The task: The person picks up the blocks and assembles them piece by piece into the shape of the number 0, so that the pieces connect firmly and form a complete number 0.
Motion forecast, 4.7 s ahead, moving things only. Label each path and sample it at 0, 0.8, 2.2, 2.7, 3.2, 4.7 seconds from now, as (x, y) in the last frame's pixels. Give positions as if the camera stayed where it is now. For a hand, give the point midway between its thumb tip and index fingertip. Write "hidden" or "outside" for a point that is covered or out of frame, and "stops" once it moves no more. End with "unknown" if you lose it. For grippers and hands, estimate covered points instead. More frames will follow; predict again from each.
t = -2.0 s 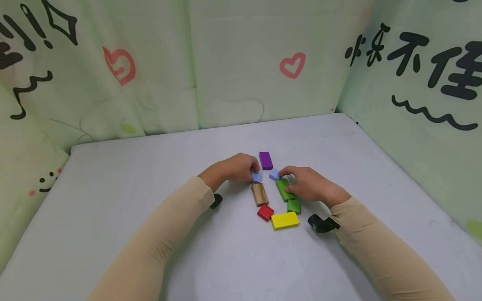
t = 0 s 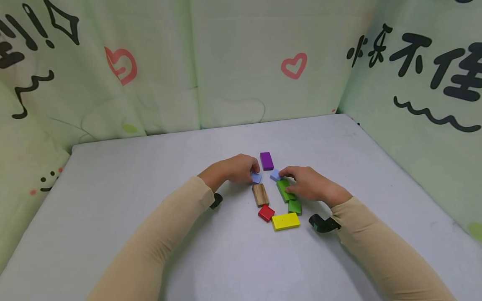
left hand: (262, 176) (268, 160) (273, 162) (271, 162) (272, 166) (273, 168)

